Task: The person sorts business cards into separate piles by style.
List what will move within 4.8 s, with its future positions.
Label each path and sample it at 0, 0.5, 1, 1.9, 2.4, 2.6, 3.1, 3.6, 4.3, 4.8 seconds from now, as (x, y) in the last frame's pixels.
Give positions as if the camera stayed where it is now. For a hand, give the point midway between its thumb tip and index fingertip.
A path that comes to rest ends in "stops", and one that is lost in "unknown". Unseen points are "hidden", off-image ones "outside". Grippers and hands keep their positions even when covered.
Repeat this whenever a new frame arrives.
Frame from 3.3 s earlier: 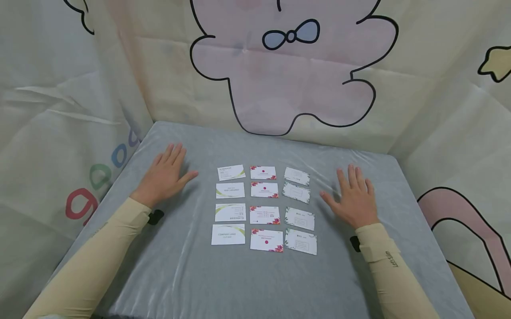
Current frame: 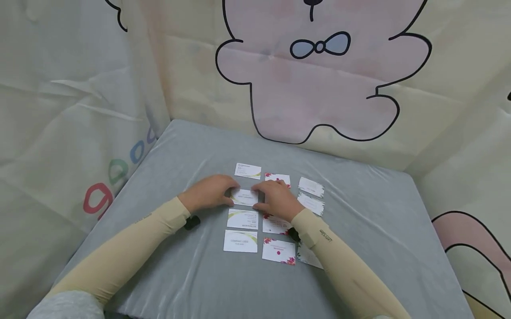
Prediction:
white card with yellow-green curves: (244, 197) (244, 195) (249, 171) (248, 171) (248, 171) (248, 171) (248, 171) (248, 171) hidden hidden
white card with yellow-green curves: (243, 219) (243, 219) (243, 219) (243, 219) (243, 219) (243, 219) (244, 219) (244, 216) (247, 172) (248, 172)
left hand: (238, 197) (239, 194) (244, 167) (245, 168) (240, 175) (237, 199) (238, 219) (238, 216) (242, 171) (243, 169)
right hand: (256, 199) (256, 197) (259, 172) (258, 173) (260, 183) (261, 205) (256, 222) (257, 219) (257, 172) (258, 170)

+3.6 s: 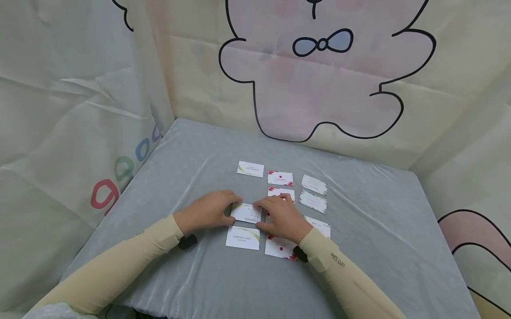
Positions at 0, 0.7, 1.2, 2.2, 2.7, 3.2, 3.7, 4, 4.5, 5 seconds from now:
white card with yellow-green curves: (247, 213) (249, 169) stops
white card with yellow-green curves: (243, 237) (243, 237) (243, 237) (243, 237) (243, 237) (243, 237) (242, 236) (242, 234) (246, 209) (248, 182)
left hand: (240, 212) (245, 169) (246, 167) (246, 166) (240, 168) (239, 212) (234, 240) (236, 235) (239, 210) (242, 181)
right hand: (259, 216) (260, 169) (260, 168) (260, 168) (261, 170) (252, 222) (251, 240) (253, 238) (256, 212) (259, 183)

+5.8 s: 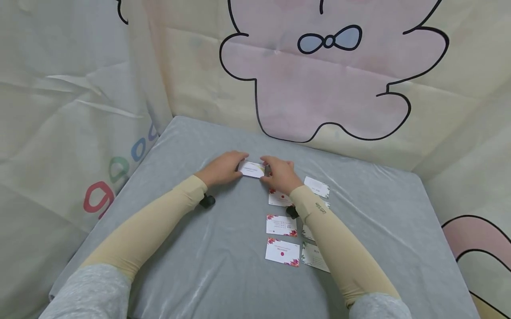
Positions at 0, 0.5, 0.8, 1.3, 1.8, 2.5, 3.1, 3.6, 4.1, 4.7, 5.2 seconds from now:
white card with yellow-green curves: (252, 169) (253, 170) (253, 170) hidden hidden hidden (287, 167) stops
white card with red flowers: (278, 198) (278, 198) (278, 198) (278, 198) (278, 198) (278, 198) (278, 198) (284, 198) (284, 199) (286, 178) (284, 177)
left hand: (248, 164) (248, 165) (247, 165) (271, 173) (279, 178) (279, 173) (279, 176) (282, 199) (282, 198) (283, 175) (281, 174)
right hand: (263, 168) (264, 169) (264, 169) (291, 175) (293, 180) (292, 177) (292, 178) (297, 200) (296, 200) (297, 180) (294, 179)

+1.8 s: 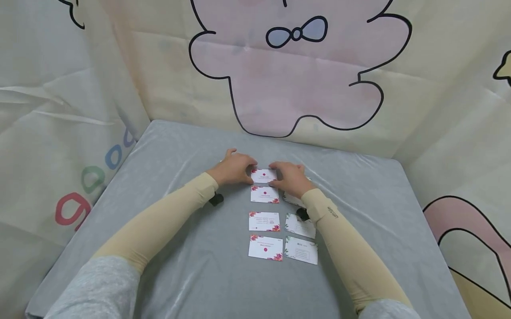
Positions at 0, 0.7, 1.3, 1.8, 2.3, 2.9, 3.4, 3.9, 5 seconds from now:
white card with red flowers: (264, 194) (264, 194) (264, 194) (264, 194) (264, 195) (265, 174) stops
left hand: (258, 174) (258, 169) (258, 172) (261, 195) (261, 193) (261, 172) (260, 171) (260, 171) (260, 203)
right hand: (272, 175) (271, 173) (271, 173) (276, 195) (275, 195) (275, 175) (274, 174) (274, 175) (275, 206)

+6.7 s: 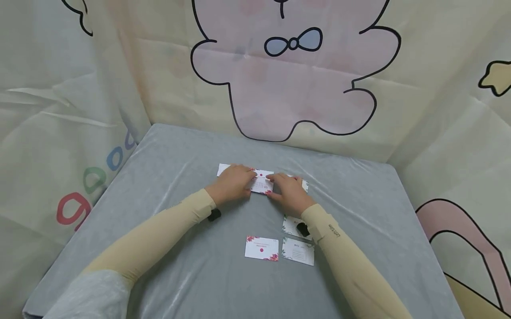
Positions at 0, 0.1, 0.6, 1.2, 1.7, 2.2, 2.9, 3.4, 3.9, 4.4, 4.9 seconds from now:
white card with red flowers: (262, 248) (262, 248) (262, 248) (262, 248) (262, 248) (261, 245) (261, 236) (261, 195) (262, 176) stops
left hand: (254, 185) (255, 180) (257, 174) (256, 174) (259, 196) (255, 248) (254, 236) (255, 196) (259, 175) stops
right hand: (271, 186) (270, 181) (270, 176) (272, 176) (273, 195) (269, 242) (270, 238) (270, 196) (272, 174) stops

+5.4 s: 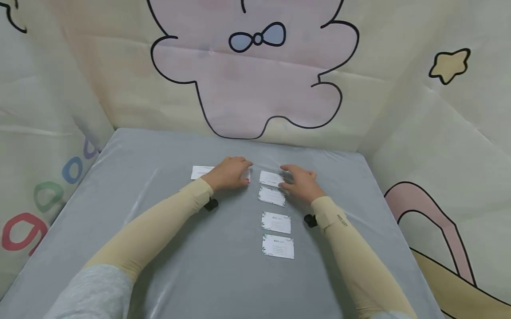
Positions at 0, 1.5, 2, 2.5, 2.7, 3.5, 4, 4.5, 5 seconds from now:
white card with green leaves: (271, 197) (271, 197) (274, 196) (272, 198) (272, 197) (272, 178) stops
left hand: (254, 173) (268, 176) (269, 192) (268, 198) (269, 195) (268, 176) unknown
right hand: (284, 176) (281, 177) (284, 194) (283, 200) (284, 198) (283, 177) (282, 177) (282, 178) (289, 208)

